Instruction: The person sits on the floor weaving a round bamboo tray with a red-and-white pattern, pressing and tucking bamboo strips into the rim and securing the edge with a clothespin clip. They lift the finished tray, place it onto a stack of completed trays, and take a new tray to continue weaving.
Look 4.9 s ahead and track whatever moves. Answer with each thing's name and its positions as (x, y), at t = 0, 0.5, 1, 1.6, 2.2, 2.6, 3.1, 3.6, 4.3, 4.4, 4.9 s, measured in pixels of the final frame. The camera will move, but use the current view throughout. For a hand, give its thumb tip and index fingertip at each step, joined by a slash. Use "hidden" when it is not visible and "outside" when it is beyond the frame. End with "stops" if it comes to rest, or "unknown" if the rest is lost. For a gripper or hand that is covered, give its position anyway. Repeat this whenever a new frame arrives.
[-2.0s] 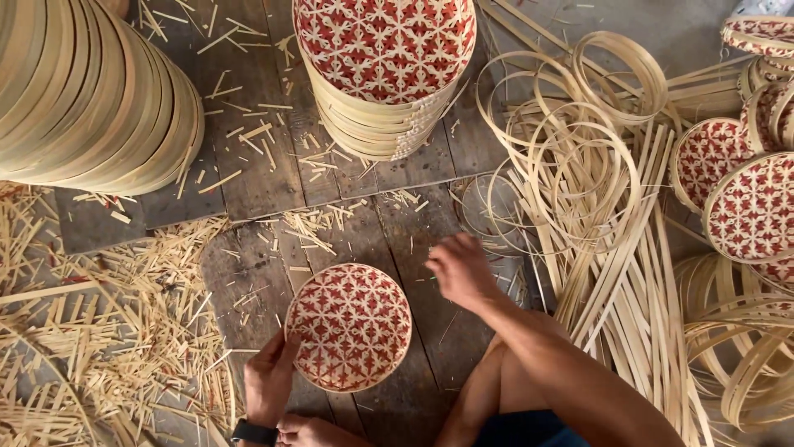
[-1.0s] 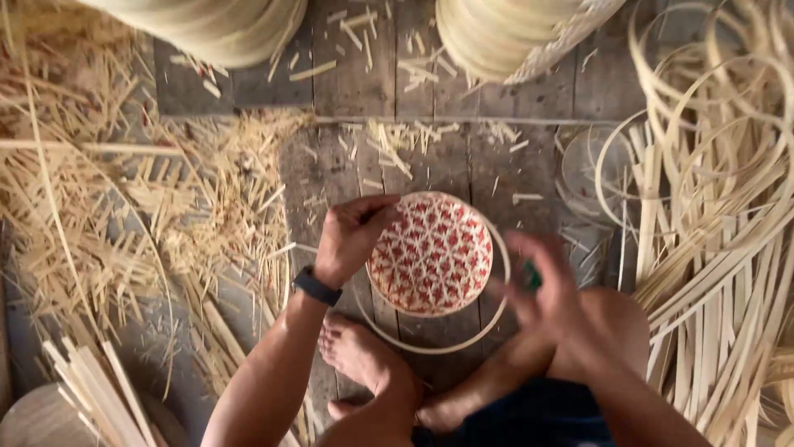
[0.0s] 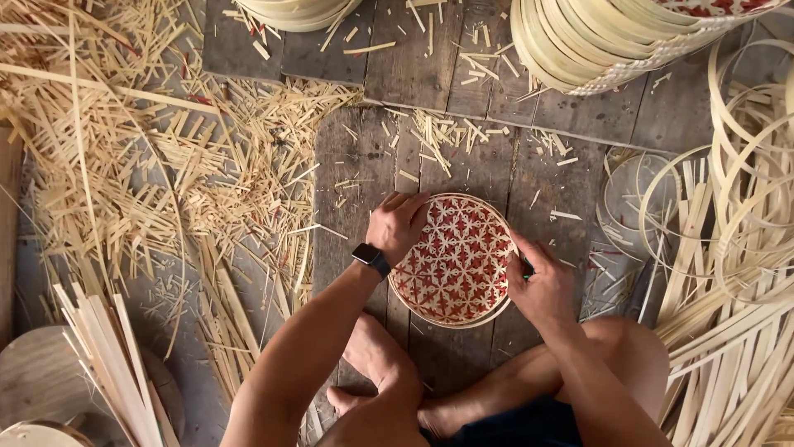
teal plastic clothespin: (536, 264) (523, 267) (527, 274) (524, 276) (444, 233) (445, 225) (486, 210) (474, 200) (467, 197) stops
left hand: (422, 204)/(425, 192) (429, 201)/(427, 193) (436, 206)/(436, 195) (436, 204)/(434, 199) (436, 206)/(436, 205) (437, 205)/(438, 201) (443, 200)/(443, 197) (442, 205)/(441, 193) (415, 318)/(398, 310) (414, 320)/(404, 307) (413, 316)/(409, 305)
right hand: (514, 254)/(512, 228) (517, 259)/(514, 235) (518, 270)/(513, 231) (515, 276)/(512, 233) (496, 219)/(491, 220) (437, 243)/(456, 223) (496, 220)/(500, 195) (476, 251)/(486, 216) (458, 326)/(468, 315) (460, 325)/(464, 313) (453, 327)/(466, 312)

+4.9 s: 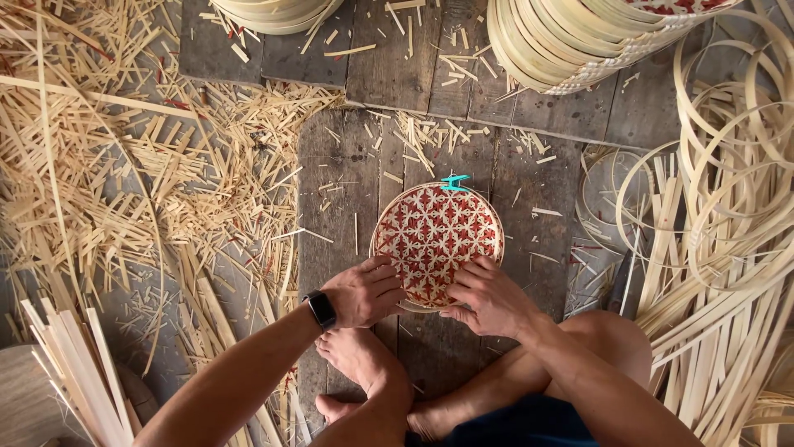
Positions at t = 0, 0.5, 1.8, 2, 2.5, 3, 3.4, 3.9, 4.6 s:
round red-and-white woven bamboo tray: (438, 246) (438, 239) (445, 224) stops
thin bamboo rim hoop: (438, 247) (438, 241) (445, 224) stops
teal plastic clothespin: (454, 184) (455, 181) (408, 175) stops
left hand: (403, 307)/(399, 296) (403, 297)/(403, 283) (411, 290)/(411, 279) (412, 289)/(410, 280) (415, 286)/(414, 269) stops
right hand: (443, 316)/(454, 301) (457, 305)/(449, 305) (462, 293)/(461, 289) (463, 290)/(463, 289) (446, 288)/(444, 276) (434, 281)/(431, 284) (436, 283)/(436, 289) (438, 296)/(434, 293) (435, 298)/(431, 287)

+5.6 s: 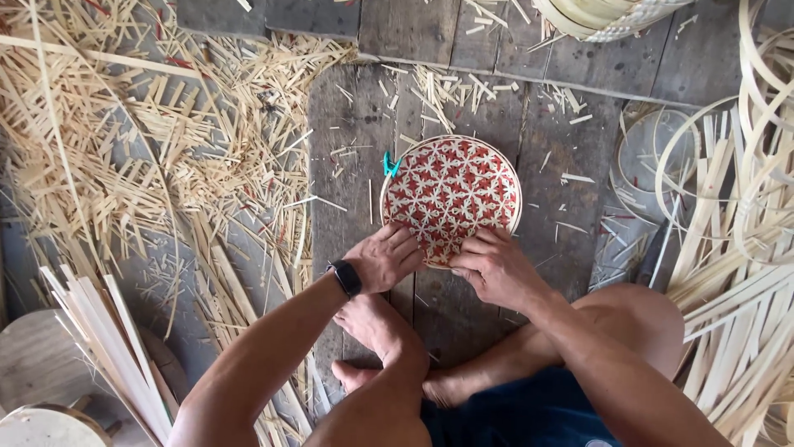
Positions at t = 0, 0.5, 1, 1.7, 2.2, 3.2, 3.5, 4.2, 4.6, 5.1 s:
round red-and-white woven bamboo tray: (452, 201) (452, 200) (450, 201) (453, 209) (453, 209) (452, 213) (457, 192) (458, 189) (459, 182) (464, 180)
thin bamboo rim hoop: (452, 201) (452, 200) (450, 201) (453, 209) (453, 209) (452, 213) (457, 192) (458, 189) (459, 182) (464, 180)
teal plastic clothespin: (391, 165) (392, 166) (388, 171) (392, 184) (389, 187) (385, 190) (389, 168) (391, 169) (386, 197) (388, 198)
left hand: (422, 269)/(417, 257) (421, 266)/(418, 252) (412, 267)/(419, 252) (436, 274)/(426, 260) (438, 274)/(430, 256) (434, 274)/(431, 257) (437, 256)/(425, 243) (435, 263)/(432, 242) (423, 240)/(426, 235) (432, 247)/(430, 240)
right hand: (462, 278)/(456, 270) (460, 263)/(457, 262) (470, 270)/(470, 269) (413, 162)/(428, 152) (444, 146)/(450, 144) (512, 205)/(523, 234) (512, 210)/(520, 239) (462, 259)/(463, 253) (464, 261)/(461, 246) (463, 239)/(467, 235)

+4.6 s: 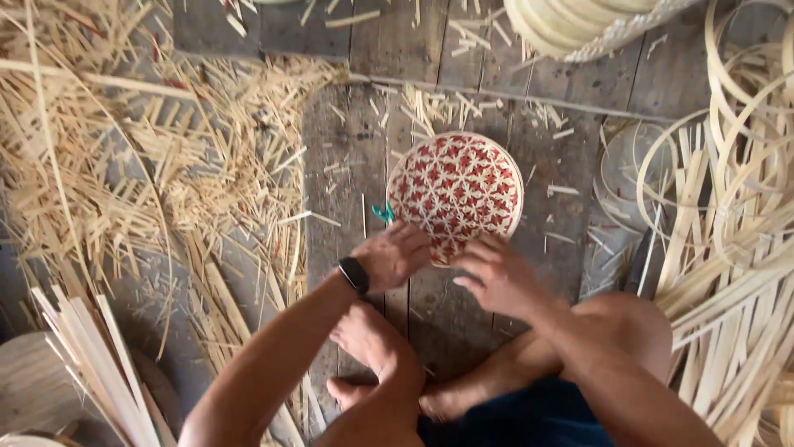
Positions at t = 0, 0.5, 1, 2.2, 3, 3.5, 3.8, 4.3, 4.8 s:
round red-and-white woven bamboo tray: (454, 199) (459, 197) (456, 193) (459, 191) (468, 197) (470, 196) (466, 194) (465, 190) (469, 188)
thin bamboo rim hoop: (454, 199) (459, 197) (456, 193) (459, 191) (468, 197) (470, 196) (466, 194) (465, 190) (469, 188)
teal plastic clothespin: (383, 214) (385, 215) (381, 210) (383, 209) (391, 206) (393, 204) (393, 189) (391, 186) (398, 173)
left hand: (420, 255)/(423, 250) (429, 262)/(427, 255) (416, 243)/(425, 237) (410, 237)/(405, 238) (412, 234)/(407, 237) (412, 232)/(409, 236) (417, 232)/(409, 236) (417, 239)/(413, 243) (434, 255)/(439, 244)
right hand: (460, 275)/(457, 261) (459, 253)/(463, 249) (455, 245)/(461, 243) (434, 259)/(435, 254) (442, 245)/(446, 243) (440, 269)/(439, 256) (458, 267)/(459, 260) (451, 261)/(447, 260) (473, 267)/(476, 258)

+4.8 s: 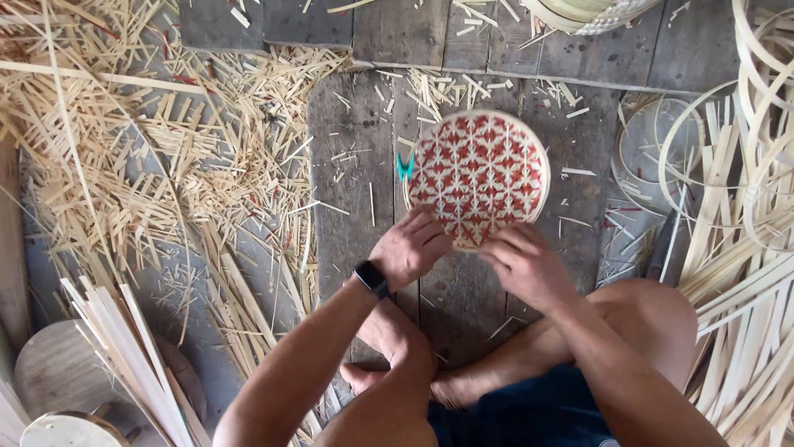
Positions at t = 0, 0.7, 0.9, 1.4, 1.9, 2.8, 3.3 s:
round red-and-white woven bamboo tray: (476, 180) (481, 179) (482, 180) (486, 184) (479, 201) (487, 229) (463, 202)
thin bamboo rim hoop: (476, 180) (481, 179) (482, 180) (486, 184) (479, 201) (487, 229) (463, 202)
teal plastic clothespin: (404, 168) (399, 166) (395, 171) (397, 178) (404, 205) (446, 193) (573, 185)
left hand: (443, 249)/(447, 238) (471, 255)/(472, 235) (471, 245)/(473, 234) (472, 239)/(473, 229) (411, 226)/(404, 219) (419, 232)/(411, 229) (454, 261)/(448, 248)
right hand: (482, 261)/(486, 252) (487, 263)/(500, 239) (486, 250)/(502, 232) (483, 251)/(505, 228) (475, 281)/(484, 263) (458, 200)/(451, 188) (536, 231)/(556, 206)

